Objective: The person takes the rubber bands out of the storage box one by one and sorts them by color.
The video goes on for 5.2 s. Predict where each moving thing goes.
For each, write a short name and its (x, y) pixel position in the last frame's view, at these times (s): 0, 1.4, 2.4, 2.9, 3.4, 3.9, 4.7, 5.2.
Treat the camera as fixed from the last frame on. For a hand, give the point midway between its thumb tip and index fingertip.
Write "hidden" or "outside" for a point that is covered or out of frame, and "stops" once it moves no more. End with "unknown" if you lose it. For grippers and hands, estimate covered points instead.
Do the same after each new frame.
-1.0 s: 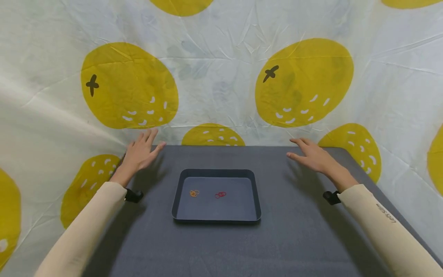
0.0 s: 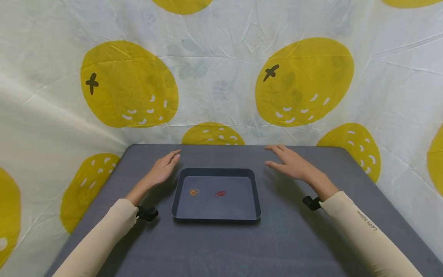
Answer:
left hand: (184, 153) (191, 168) stops
right hand: (270, 156) (245, 165) (217, 173) (208, 179) (202, 185) (200, 189) (201, 191) (202, 188)

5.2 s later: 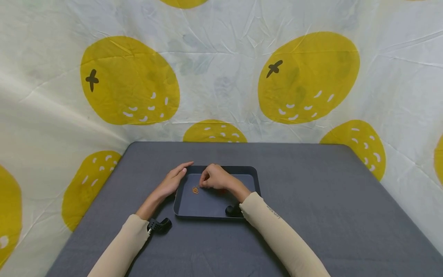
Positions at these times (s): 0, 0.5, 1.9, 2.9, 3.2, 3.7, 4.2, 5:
yellow rubber band: (199, 187) (199, 184) (241, 166) (271, 173) (272, 178) stops
right hand: (204, 186) (206, 184) (249, 168) (279, 174) (280, 178) stops

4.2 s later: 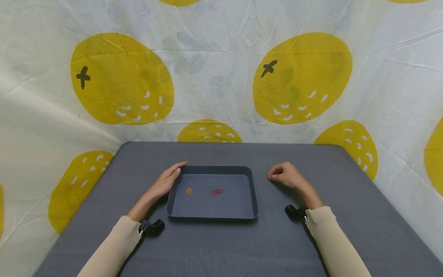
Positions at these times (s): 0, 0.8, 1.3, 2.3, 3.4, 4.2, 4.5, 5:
right hand: (274, 178) (273, 177) (274, 176) (267, 171) (237, 164) (203, 175) (196, 181) (192, 187)

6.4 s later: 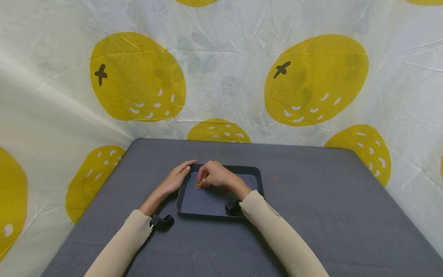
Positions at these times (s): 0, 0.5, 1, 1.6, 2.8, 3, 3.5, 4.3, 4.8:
yellow rubber band: (199, 185) (199, 184) (199, 183) (199, 183) (215, 171) (225, 169) (253, 166) (278, 171) (282, 176)
right hand: (204, 184) (202, 182) (201, 181) (202, 183) (220, 171) (229, 168) (258, 164) (284, 171) (289, 175)

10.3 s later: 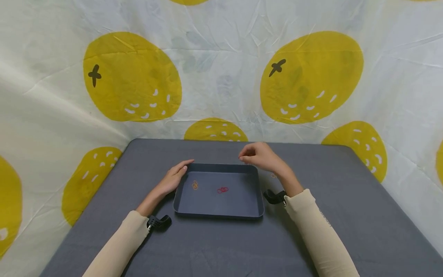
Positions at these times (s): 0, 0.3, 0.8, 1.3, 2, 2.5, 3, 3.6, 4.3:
yellow rubber band: (195, 183) (195, 183) (195, 183) (195, 183) (196, 182) (198, 183) (204, 180) (212, 174) (231, 167)
right hand: (244, 160) (224, 163) (204, 174) (197, 179) (200, 181) (202, 180) (208, 177) (216, 170) (235, 165)

